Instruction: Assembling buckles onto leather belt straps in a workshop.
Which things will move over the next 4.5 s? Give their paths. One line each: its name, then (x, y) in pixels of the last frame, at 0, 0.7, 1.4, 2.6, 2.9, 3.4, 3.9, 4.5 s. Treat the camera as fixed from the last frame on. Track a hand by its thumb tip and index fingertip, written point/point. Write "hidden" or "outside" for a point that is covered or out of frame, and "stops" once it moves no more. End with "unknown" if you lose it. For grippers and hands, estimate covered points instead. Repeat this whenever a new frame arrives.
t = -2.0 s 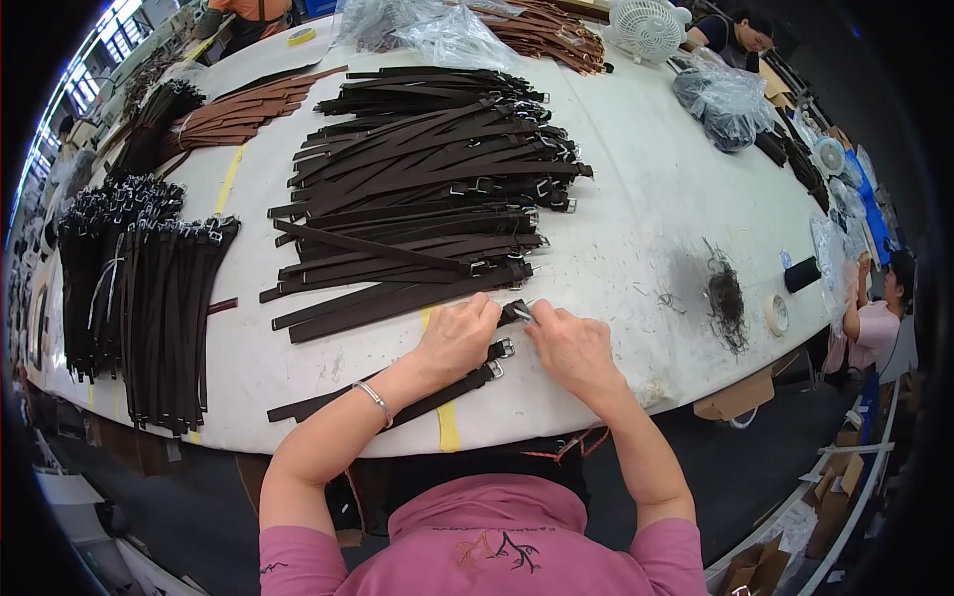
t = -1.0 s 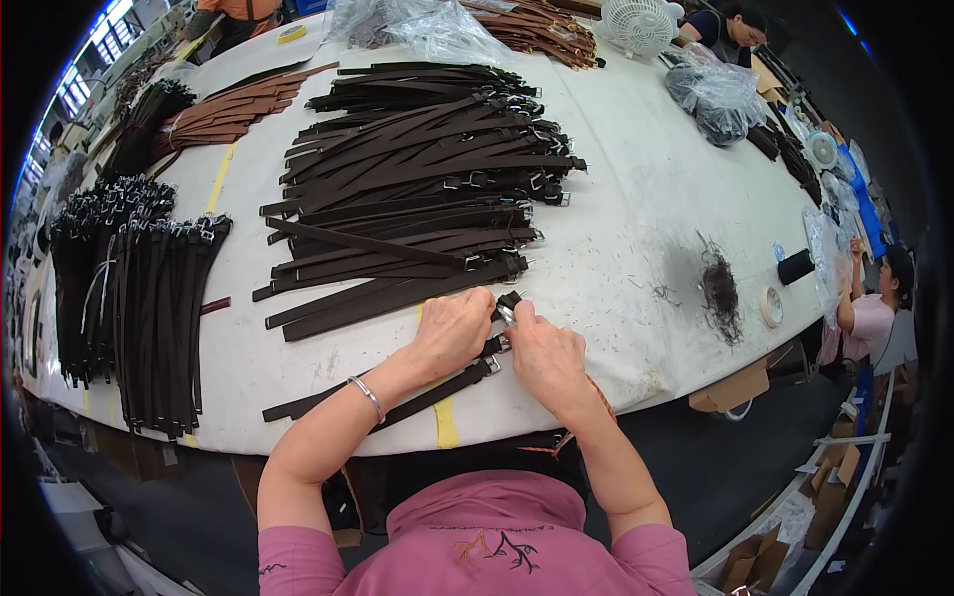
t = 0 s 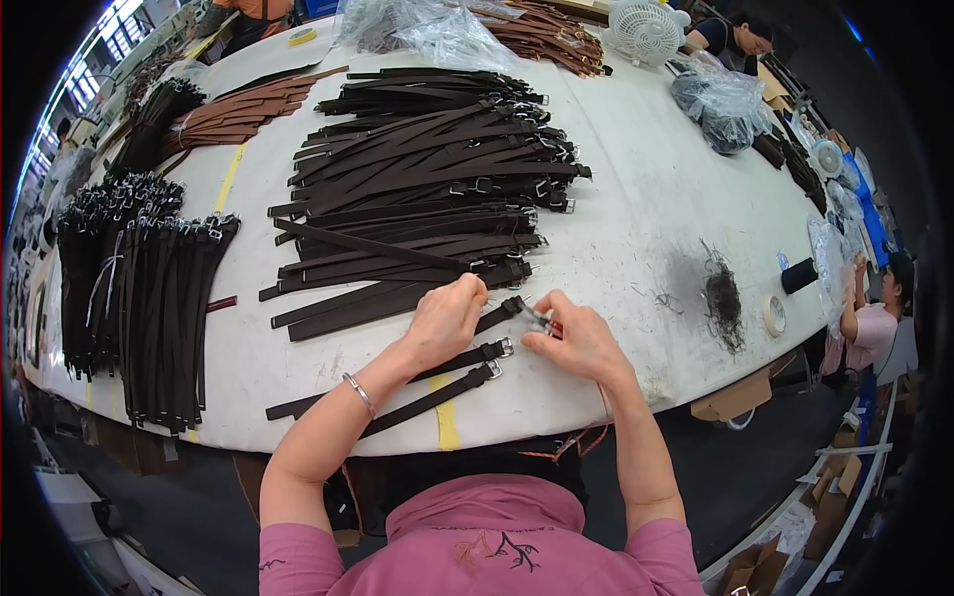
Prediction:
small metal thread snips: (540, 319) (522, 290) (524, 300) (540, 321) (525, 317) (517, 282) (523, 292) (513, 330)
dark brown buckled leather strap: (490, 319) (478, 311) (483, 327) (494, 325) (476, 348) (490, 320) (498, 322) (496, 328)
left hand: (479, 299)/(477, 297) (457, 302)/(460, 292) (461, 333)/(460, 327) (475, 314)/(479, 313) (450, 342)/(454, 342) (476, 308)/(486, 299) (491, 323)/(490, 315) (487, 320)/(486, 318)
right hand: (529, 339)/(540, 314) (515, 302)/(519, 296) (513, 303)/(521, 304) (532, 335)/(535, 322) (524, 337)/(524, 322) (517, 307)/(517, 292) (516, 307)/(523, 296) (516, 345)/(535, 339)

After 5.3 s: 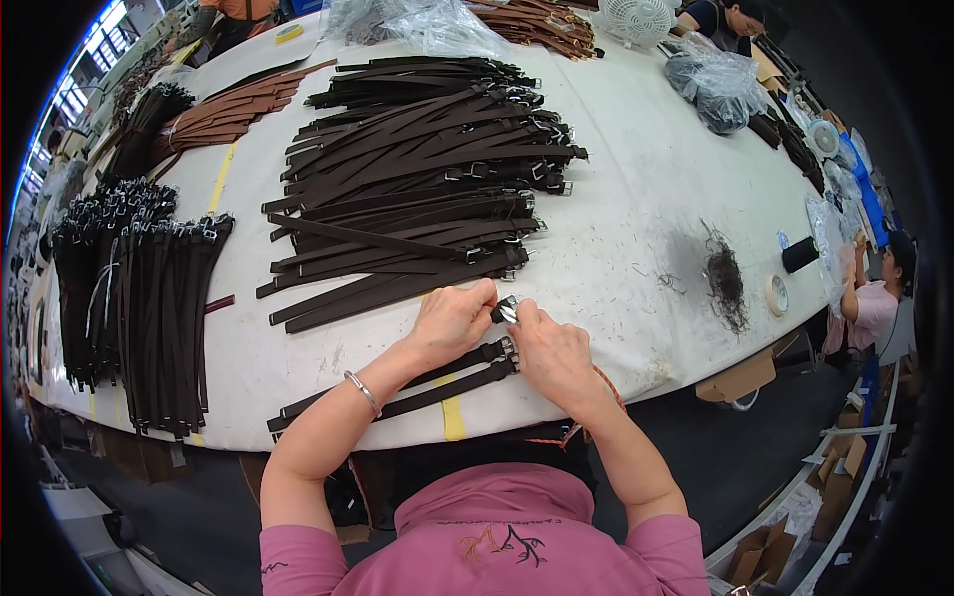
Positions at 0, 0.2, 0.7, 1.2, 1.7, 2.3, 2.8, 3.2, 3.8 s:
left hand: (484, 307)/(485, 305) (486, 306)/(484, 304) (471, 302)/(473, 294) (464, 311)/(472, 310) (492, 318)/(496, 303) (485, 310)/(483, 305) (487, 309)/(479, 306) (485, 306)/(479, 304) (476, 324)/(470, 319)

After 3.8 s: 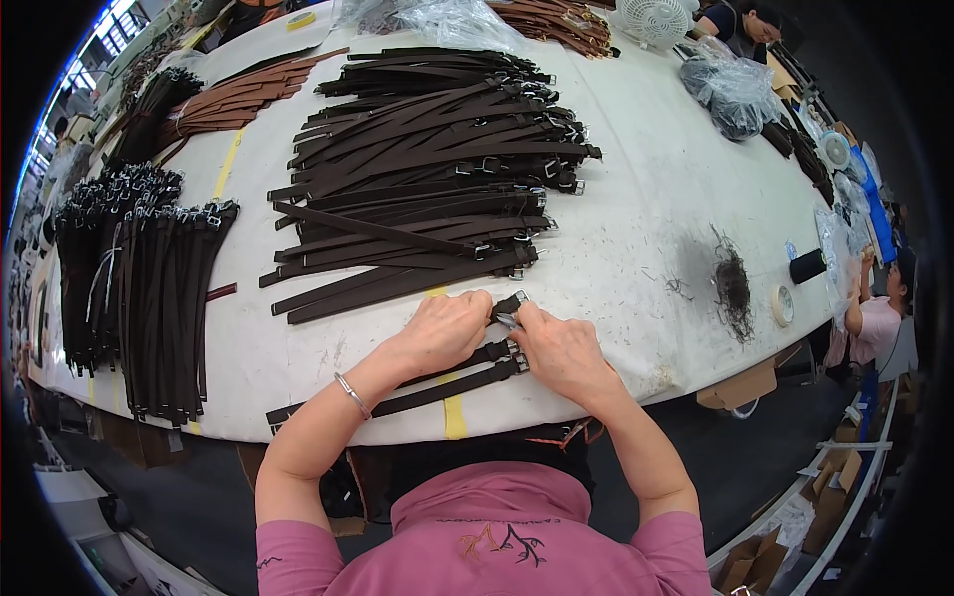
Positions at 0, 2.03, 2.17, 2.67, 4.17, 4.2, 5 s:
dark brown buckled leather strap: (498, 310) (493, 311) (493, 311) (493, 310) (492, 313) (493, 312) (477, 320)
left hand: (481, 321)/(475, 316) (479, 304)/(481, 286) (478, 304)/(479, 286) (478, 303)/(480, 285) (478, 299)/(479, 283) (478, 299)/(479, 283) (489, 292)/(496, 266)
right hand: (517, 334)/(533, 326) (514, 329)/(532, 323) (513, 329)/(531, 322) (519, 330)/(527, 324) (507, 332)/(525, 326) (507, 332)/(524, 326) (495, 307)/(491, 287)

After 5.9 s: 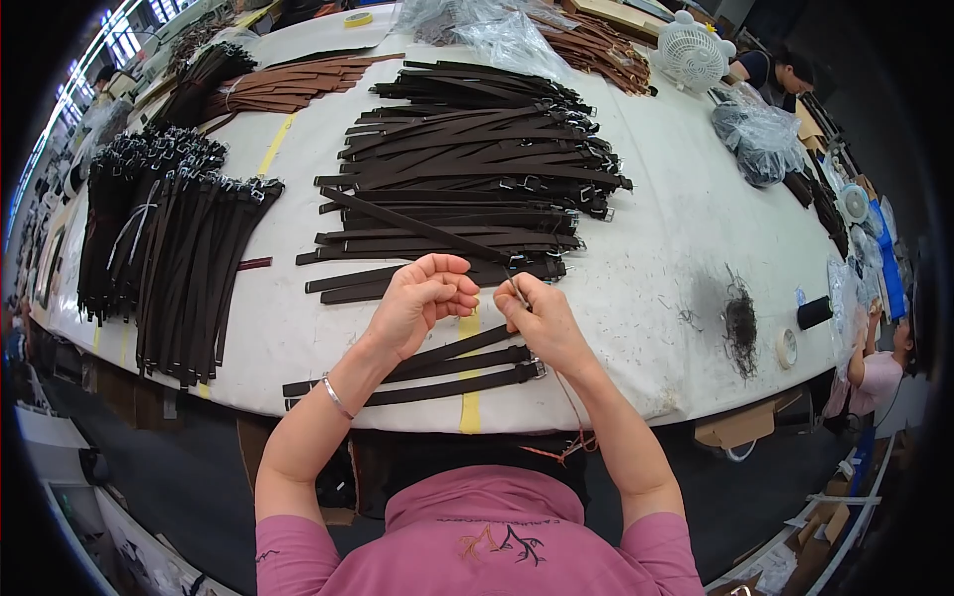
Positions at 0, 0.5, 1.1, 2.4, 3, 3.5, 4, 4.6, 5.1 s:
small metal thread snips: (520, 295) (473, 304) (753, 306) (525, 318) (529, 321) (571, 306) (572, 275) (570, 305) (552, 310)
dark brown buckled leather strap: (444, 352) (444, 352) (481, 329) (501, 324) (504, 322) (491, 339) (467, 360) stops
dark brown buckled leather strap: (370, 292) (370, 292) (370, 292) (370, 292) (370, 292) (370, 292) (496, 280) (511, 311) (532, 308)
left hand: (451, 284)/(463, 266) (421, 311)/(426, 298) (449, 346)/(458, 335) (457, 354)/(496, 325) (457, 354)/(493, 324) (436, 366)/(473, 336) (481, 289)/(475, 276) (489, 319)/(486, 305) (528, 305)/(521, 299)
right hand: (497, 297)/(503, 301) (478, 308)/(489, 306) (744, 307)/(756, 307) (530, 332)/(547, 326) (533, 335)/(548, 328) (563, 321)/(580, 309) (567, 284)/(571, 279) (559, 314)/(563, 306) (555, 323)/(566, 312)

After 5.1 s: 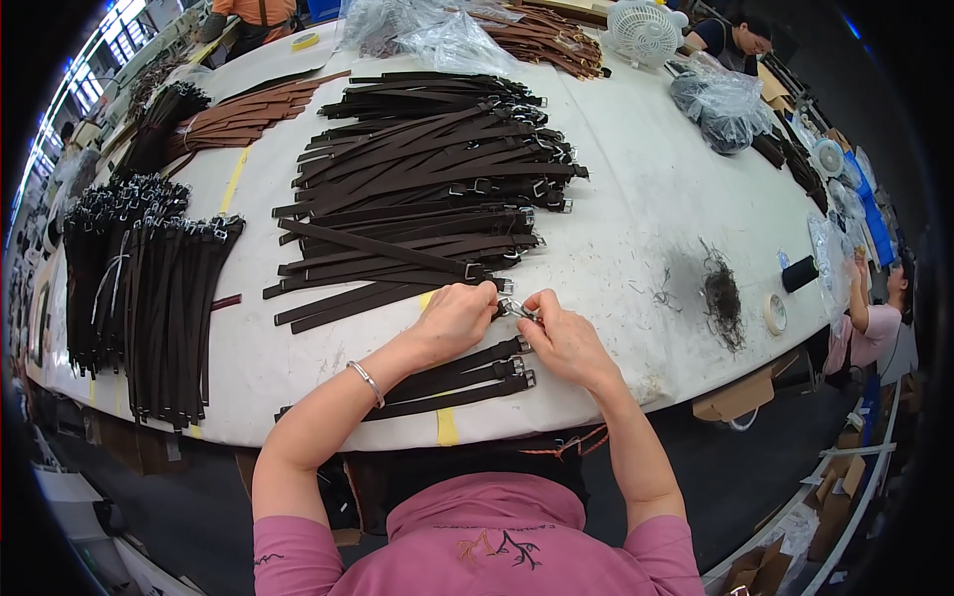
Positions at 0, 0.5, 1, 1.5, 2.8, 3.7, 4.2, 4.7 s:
small metal thread snips: (519, 310) (508, 314) (500, 307) (502, 311) (493, 317) stops
dark brown buckled leather strap: (496, 311) (492, 312) (492, 314) (471, 323) (481, 314) stops
left hand: (494, 309)/(486, 304) (490, 299)/(485, 297) (490, 298)/(484, 294) (469, 289)/(466, 295) (473, 310)/(472, 311) (469, 306)/(470, 309) stops
right hand: (523, 323)/(534, 310) (514, 328)/(525, 320) (523, 331)/(518, 315) (527, 331)/(524, 318) (515, 342)/(513, 328) (505, 332)/(515, 322) stops

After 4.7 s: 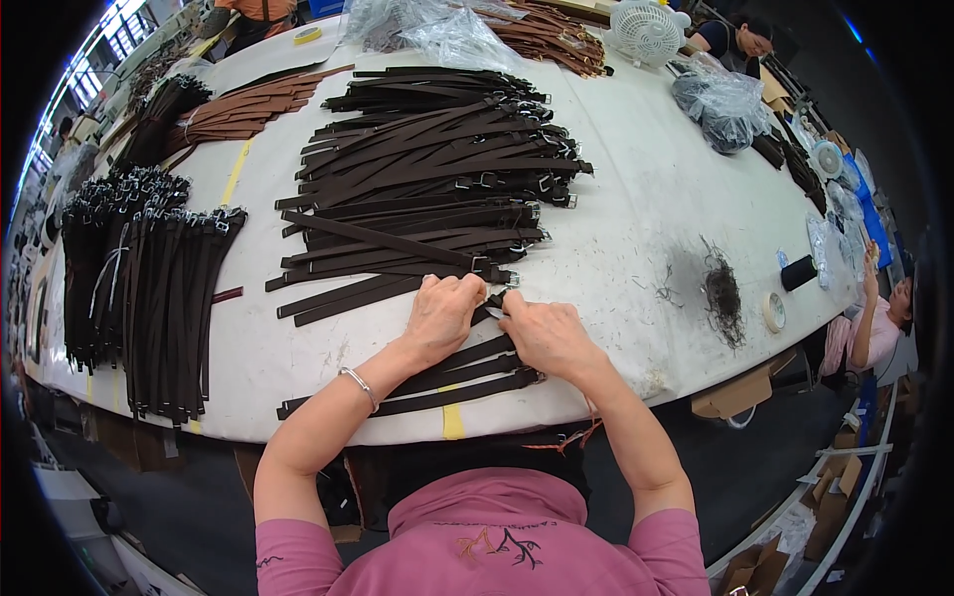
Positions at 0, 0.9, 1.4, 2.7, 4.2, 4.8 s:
small metal thread snips: (496, 313) (524, 308) (511, 319) (507, 323) (504, 318) (499, 328)
left hand: (477, 297)/(479, 297) (472, 305)/(468, 307) (492, 325)/(500, 293) (486, 323)/(477, 317) (482, 318)/(475, 317) (472, 311)/(468, 316)

